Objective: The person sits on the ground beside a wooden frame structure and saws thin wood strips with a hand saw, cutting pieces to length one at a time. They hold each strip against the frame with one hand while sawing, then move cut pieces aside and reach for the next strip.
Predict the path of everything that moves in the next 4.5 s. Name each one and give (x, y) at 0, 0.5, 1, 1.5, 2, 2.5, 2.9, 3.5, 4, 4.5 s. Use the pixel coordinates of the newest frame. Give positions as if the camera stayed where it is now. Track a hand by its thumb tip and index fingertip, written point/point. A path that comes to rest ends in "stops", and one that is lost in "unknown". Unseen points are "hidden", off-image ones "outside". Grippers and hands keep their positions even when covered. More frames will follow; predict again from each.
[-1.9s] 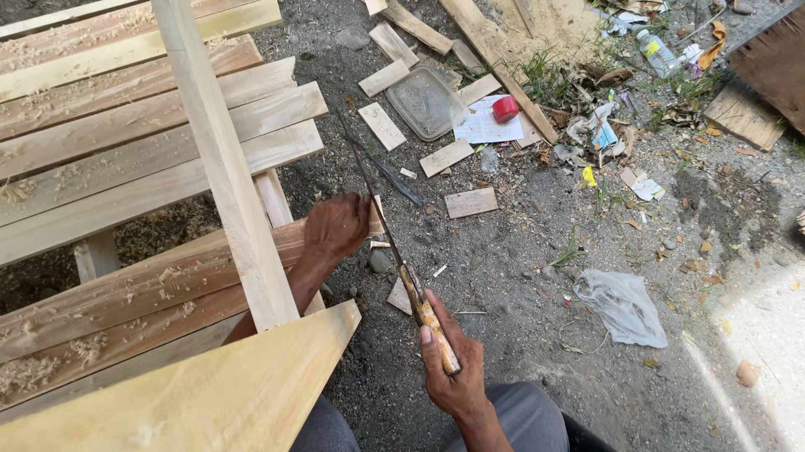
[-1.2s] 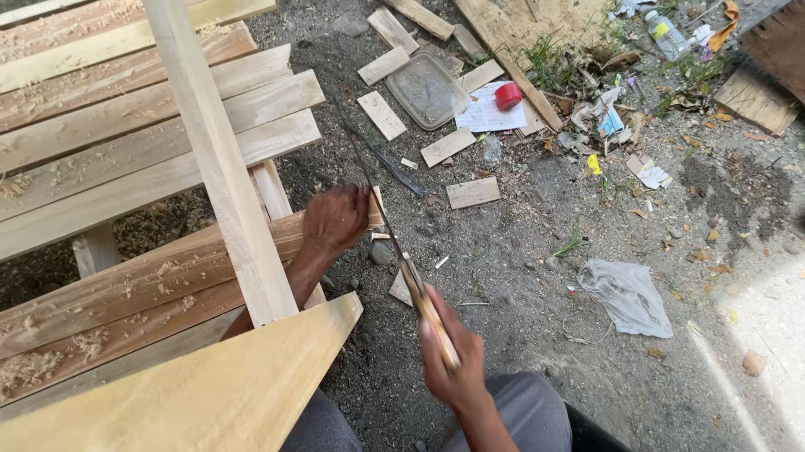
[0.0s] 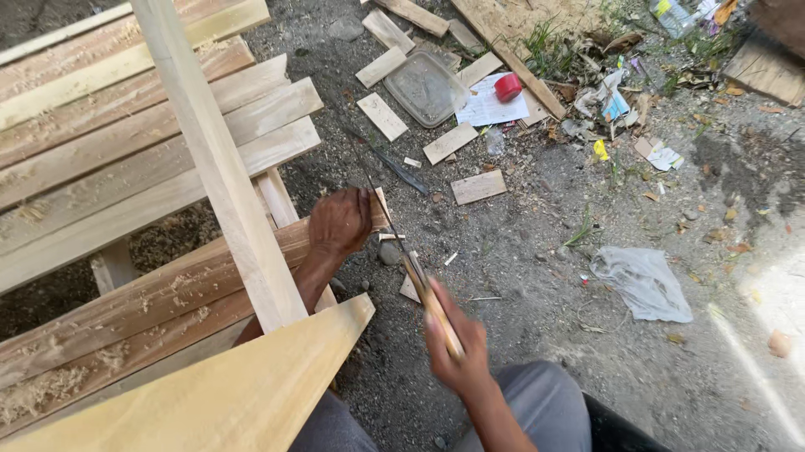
hand saw with wooden handle: (407, 257) (403, 291) (398, 339) (370, 344) (341, 283) (309, 250) (317, 284) (289, 234) (329, 279) (295, 218)
reddish-brown wood plank: (179, 289) (148, 297) (114, 308) (73, 321) (52, 313) (56, 301) (42, 295) (40, 292) (29, 299) (133, 223)
left hand: (367, 190)/(359, 209) (351, 193)/(344, 216) (333, 200)/(328, 218) (314, 199)/(309, 218) (303, 199)/(300, 217) (296, 195)/(291, 216) (290, 192)/(288, 209) (287, 190)/(285, 208) (293, 202)/(286, 202) (284, 210)/(251, 175)
right hand: (432, 321)/(437, 284) (426, 357)/(431, 313) (423, 394)/(425, 349) (390, 395)/(401, 350) (358, 350)/(370, 307) (328, 321)/(342, 280) (341, 360)/(350, 318) (310, 304)/(320, 268) (344, 343)/(358, 309) (287, 251)/(312, 218)

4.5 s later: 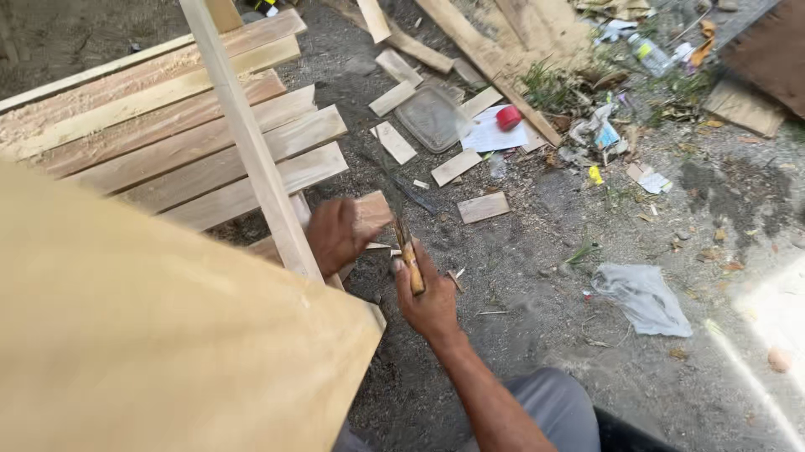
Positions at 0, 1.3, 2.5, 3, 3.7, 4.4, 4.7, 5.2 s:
hand saw with wooden handle: (404, 241) (431, 297) (405, 292) (396, 254) (375, 266) (384, 268) (393, 267) (382, 272)
reddish-brown wood plank: (262, 251) (144, 331) (122, 328) (231, 239) (154, 300) (165, 295) (172, 294) (162, 294)
left hand: (380, 236)/(352, 208) (367, 262)/(376, 243) (314, 250)/(296, 222) (306, 242)/(293, 218) (261, 257)/(255, 238) (289, 237)/(268, 224) (292, 238)/(273, 225) (280, 250)/(262, 234)
right hand: (401, 267)/(416, 240) (416, 290)/(428, 269) (395, 296)/(405, 271) (398, 285)/(410, 262) (380, 299)/(388, 276) (389, 302)/(398, 278) (398, 304)/(408, 279) (389, 307)/(398, 282)

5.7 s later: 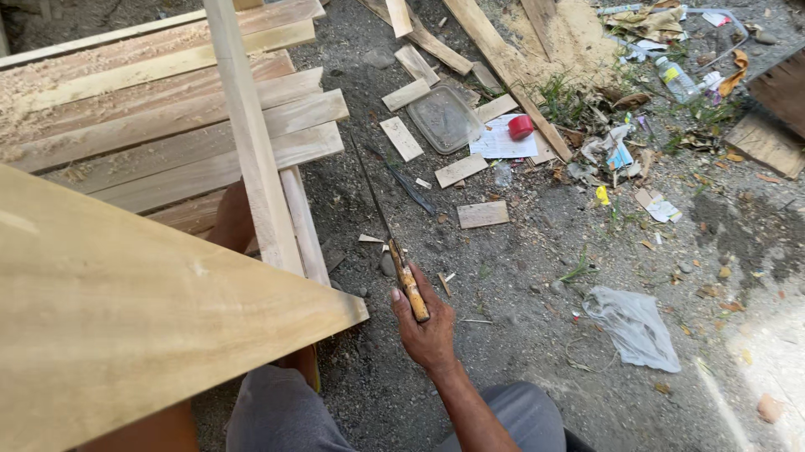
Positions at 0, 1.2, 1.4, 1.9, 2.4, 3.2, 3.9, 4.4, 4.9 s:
hand saw with wooden handle: (392, 245) (387, 246) (387, 253) (383, 258) (396, 244) (402, 248) (401, 250) (399, 248) (378, 211)
reddish-brown wood plank: (182, 216) (120, 237) (132, 245) (132, 245) (132, 245) (132, 245) (132, 245) (132, 245) hidden
pale smooth wood plank: (170, 188) (170, 188) (170, 188) (170, 188) (170, 188) (191, 191) (182, 199) (180, 225) (180, 225)
pale wood plank with shavings: (163, 158) (163, 158) (163, 158) (163, 158) (163, 158) (163, 158) (163, 158) (163, 158) (158, 199)
left hand: (274, 213)/(255, 190) (289, 209)/(270, 185) (293, 204)/(265, 180) (291, 207)/(263, 180) (334, 177)/(303, 133) (311, 159)/(306, 133) (306, 184)/(307, 155) (324, 163)/(304, 135) (322, 181)/(307, 162)
right hand: (395, 293)/(411, 264) (392, 291)/(407, 265) (389, 299)/(403, 274) (386, 306)/(400, 277) (398, 293)/(413, 266) (405, 294)/(420, 269) (402, 300)/(417, 271) (398, 297)/(414, 271) (379, 253)/(396, 224)

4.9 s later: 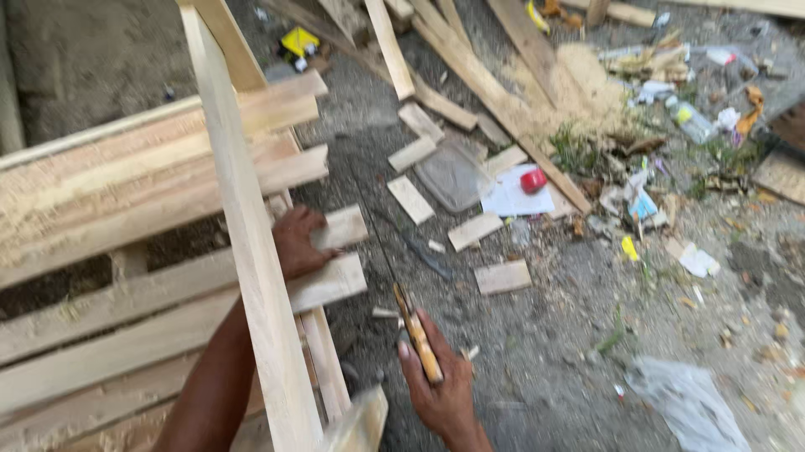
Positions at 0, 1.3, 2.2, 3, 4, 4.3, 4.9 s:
hand saw with wooden handle: (400, 291) (469, 295) (425, 275) (424, 261) (433, 300) (409, 230) (432, 304)
pale wood plank with shavings: (163, 289) (190, 282) stops
tan wood plank: (153, 216) (204, 252) (218, 252) (225, 248) stops
left hand: (335, 249)/(320, 229) (371, 200)/(356, 203) (390, 194)/(379, 210) (391, 192)/(381, 205) (386, 194)/(378, 206) stops
right hand: (405, 341)/(421, 304) (482, 361)/(496, 330) (439, 331)/(450, 298) (442, 324)/(450, 295) (445, 345)/(451, 312) (424, 297)/(433, 267) (445, 359)/(456, 328)

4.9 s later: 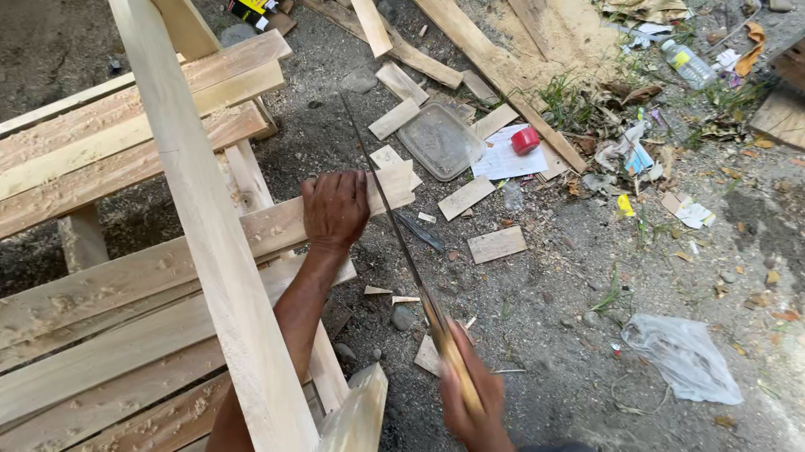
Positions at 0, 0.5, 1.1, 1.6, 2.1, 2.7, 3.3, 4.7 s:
hand saw with wooden handle: (425, 295) (430, 311) (434, 334) (435, 333) (430, 310) (401, 233) (398, 255) (386, 273)
tan wood plank: (182, 259) (181, 256) (167, 264) (171, 261) (170, 258) (167, 254) (88, 291) (65, 267)
left hand: (363, 175)/(356, 186) (361, 171)/(355, 178) (358, 171)/(351, 179) (358, 174)/(353, 182) (360, 170)/(354, 181) (359, 167)/(355, 174) (319, 218)/(285, 181) (358, 207)/(345, 173)
right hand: (443, 353)/(452, 319) (452, 368)/(458, 332) (454, 387)/(459, 345) (455, 384)/(455, 354) (447, 359)/(451, 325) (424, 299)/(432, 270) (409, 319)/(422, 281) (398, 333)/(413, 295)

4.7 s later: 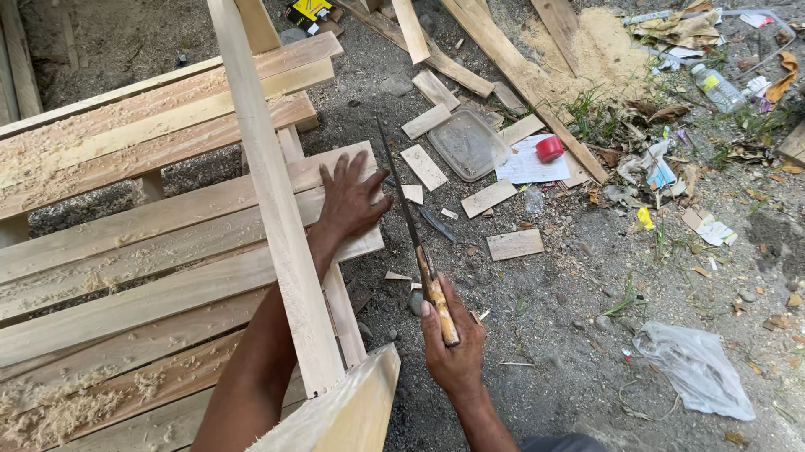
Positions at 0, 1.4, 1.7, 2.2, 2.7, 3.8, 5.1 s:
hand saw with wooden handle: (420, 251) (416, 251) (415, 255) (406, 253) (400, 245) (414, 245) (409, 265)
pale wood plank with shavings: (176, 249) (176, 249) (176, 249) (176, 249) (159, 256) (209, 231) (179, 239)
tan wood plank: (182, 211) (178, 203) (169, 211) (145, 216) (164, 200) stops
left hand: (394, 198)/(384, 168) (312, 185)/(297, 158) (282, 188)/(254, 161) (248, 194)/(208, 166) (358, 206)/(331, 177) (352, 211)/(341, 167) (291, 220)/(289, 189)
right hand: (427, 304)/(442, 273) (418, 299)/(434, 268) (414, 301)/(428, 273) (412, 302)/(428, 269) (410, 292)/(421, 262) (426, 296)/(435, 263) (420, 304)/(429, 270)

